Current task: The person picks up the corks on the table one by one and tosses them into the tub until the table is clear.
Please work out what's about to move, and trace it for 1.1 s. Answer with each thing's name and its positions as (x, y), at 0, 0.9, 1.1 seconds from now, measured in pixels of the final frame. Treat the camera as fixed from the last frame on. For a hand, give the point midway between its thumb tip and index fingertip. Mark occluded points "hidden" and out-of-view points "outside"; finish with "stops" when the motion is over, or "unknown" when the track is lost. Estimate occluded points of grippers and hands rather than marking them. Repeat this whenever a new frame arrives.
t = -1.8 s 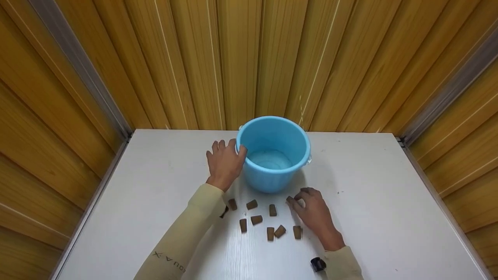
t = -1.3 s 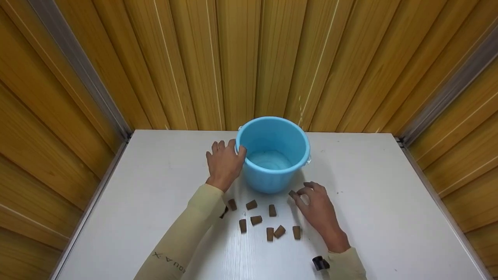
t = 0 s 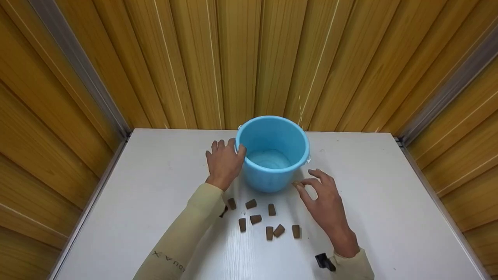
brown cork: (298, 184) (299, 169) (296, 168)
right hand: (303, 188) (305, 174) (302, 171)

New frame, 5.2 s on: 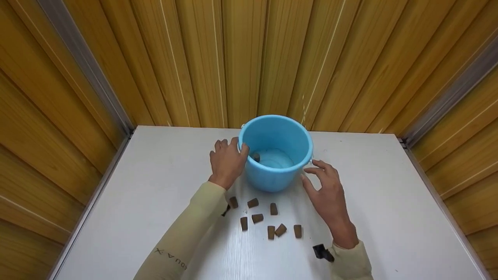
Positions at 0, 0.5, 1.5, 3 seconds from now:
right hand: (308, 177) (309, 187) (308, 206) (299, 230)

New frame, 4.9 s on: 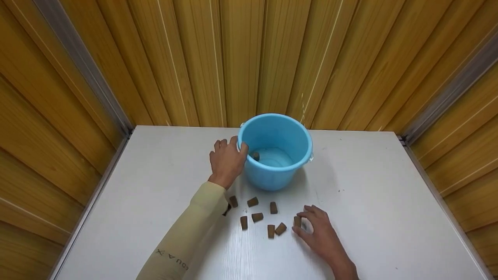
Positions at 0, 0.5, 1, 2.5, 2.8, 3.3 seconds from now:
brown cork: (297, 222) (297, 212) (298, 205) (303, 181) (302, 177) (298, 170)
right hand: (299, 225) (299, 216) (300, 208) (306, 185) (304, 180) (301, 173)

